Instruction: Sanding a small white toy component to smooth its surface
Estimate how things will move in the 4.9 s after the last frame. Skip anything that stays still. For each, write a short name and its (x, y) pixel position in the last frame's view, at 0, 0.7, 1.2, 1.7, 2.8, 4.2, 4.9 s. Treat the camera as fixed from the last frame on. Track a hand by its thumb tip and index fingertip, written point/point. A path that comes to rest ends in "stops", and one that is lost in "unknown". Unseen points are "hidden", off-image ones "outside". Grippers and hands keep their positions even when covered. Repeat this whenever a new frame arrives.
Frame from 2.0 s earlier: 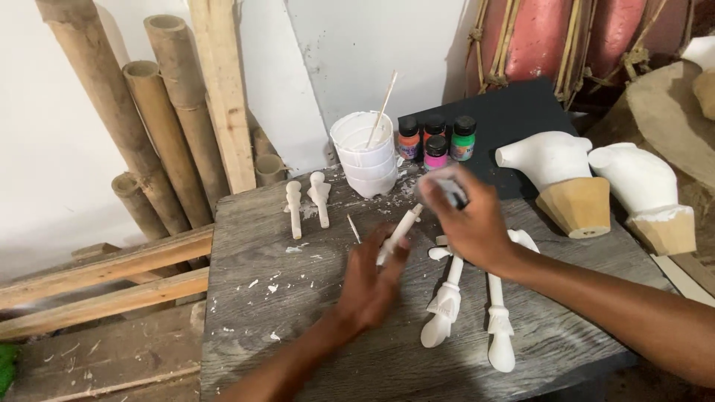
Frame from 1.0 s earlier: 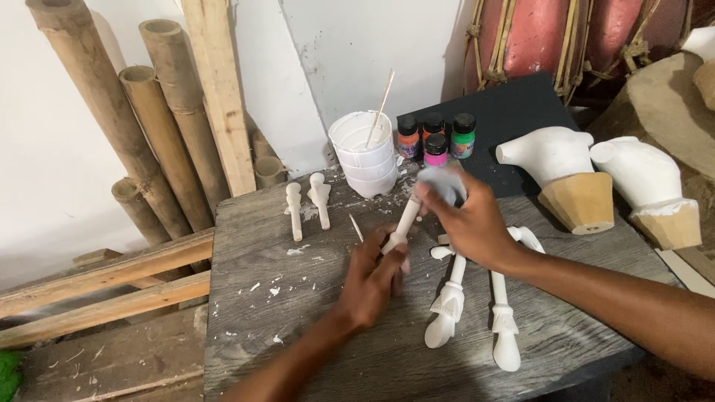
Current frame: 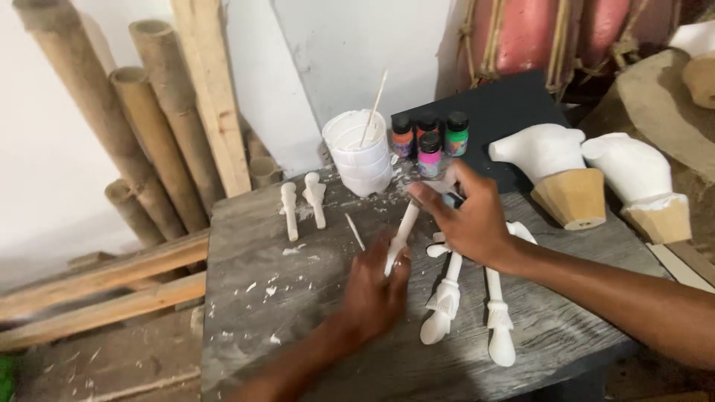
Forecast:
folded gray sandpaper: (444, 191) (422, 220) (426, 218) (425, 213) (441, 199) (458, 184) (454, 192)
left hand: (405, 251)/(409, 243) (398, 245)/(406, 228) (404, 251)/(400, 223) (400, 251)/(403, 231) (396, 235)/(404, 231) (399, 235)/(386, 227) (398, 237)/(389, 223)
right hand: (417, 191)/(454, 202) (395, 236)/(411, 239) (401, 223)/(417, 226) (400, 223)/(426, 223) (414, 199)/(418, 219) (434, 176)/(428, 195) (429, 185)/(427, 204)

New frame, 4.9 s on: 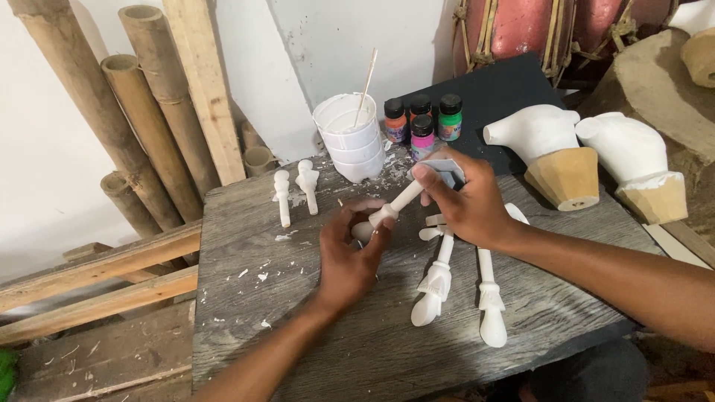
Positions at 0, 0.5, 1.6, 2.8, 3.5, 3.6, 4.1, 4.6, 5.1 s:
white carved toy forearm piece: (393, 208) (386, 217) (393, 219) (383, 219) (389, 224) (398, 228) (396, 227) (392, 223) (407, 233)
folded gray sandpaper: (444, 171) (436, 185) (438, 195) (421, 200) stops
left hand: (388, 219)/(379, 205) (388, 223)/(381, 212) (379, 217)/(394, 221) (395, 223)/(390, 206) (401, 228)/(395, 224) (406, 231)/(398, 227) (402, 232)/(390, 232) (402, 228)/(391, 225) (411, 234)/(400, 234)
right hand: (418, 164)/(416, 184) (408, 187)/(407, 193) (407, 192)/(404, 193) (397, 211)/(409, 219) (398, 201)/(411, 216) (401, 197)/(410, 212) (399, 203)/(410, 216) (396, 199)/(410, 218) (397, 205)/(409, 218)

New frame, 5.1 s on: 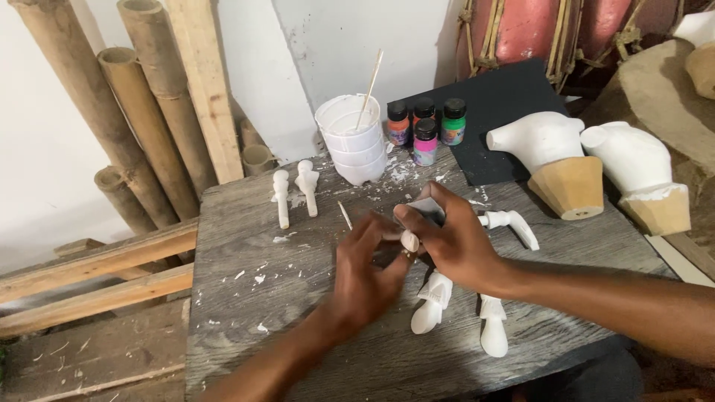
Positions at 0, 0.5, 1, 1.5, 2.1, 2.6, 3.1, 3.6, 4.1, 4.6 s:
white carved toy forearm piece: (409, 240) (391, 227) (399, 230) (385, 211) (386, 210) (384, 203) (390, 217) (394, 217) (405, 227) (385, 206)
left hand: (413, 241)/(402, 241) (404, 233)/(390, 235) (409, 239)/(396, 230) (404, 225)/(388, 203) (407, 230)/(381, 211) (400, 218)/(391, 201) (409, 233)/(398, 219) (403, 234)/(397, 216) (409, 239)/(402, 230) (395, 225)/(387, 214)
right hand: (399, 211)/(411, 224) (399, 210)/(415, 227) (403, 200)/(414, 214) (400, 202)/(406, 218) (401, 202)/(392, 201) (398, 204)/(390, 202) (402, 205)/(402, 214) (403, 206)/(409, 217) stops

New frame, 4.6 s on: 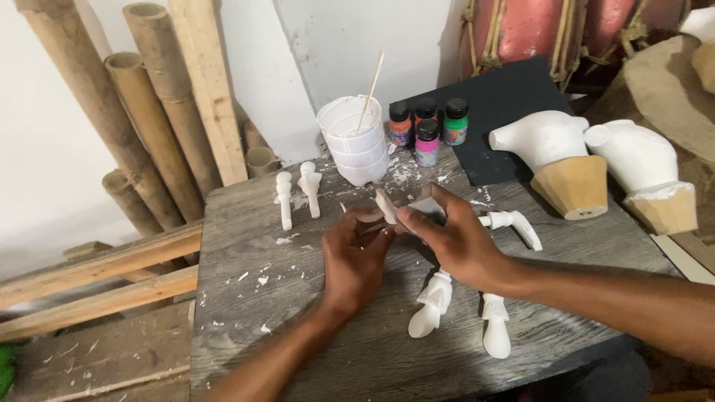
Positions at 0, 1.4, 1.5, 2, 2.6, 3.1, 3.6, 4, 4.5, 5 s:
white carved toy forearm piece: (387, 208) (405, 220) (413, 228) (394, 215) (402, 221) (391, 211) (387, 211) (395, 207) (394, 204) (407, 217)
folded gray sandpaper: (426, 208) (431, 203) (431, 203) (429, 207) (431, 203) (429, 206) (424, 203) (429, 197) (426, 193) (429, 198)
left hand: (397, 226)/(388, 216) (404, 233)/(403, 221) (406, 235)/(403, 228) (397, 229)/(386, 223) (411, 232)/(401, 223) (400, 229)/(389, 222) (411, 229)/(394, 215) (397, 230)/(402, 203) (393, 221)/(392, 206) (398, 235)/(404, 224)

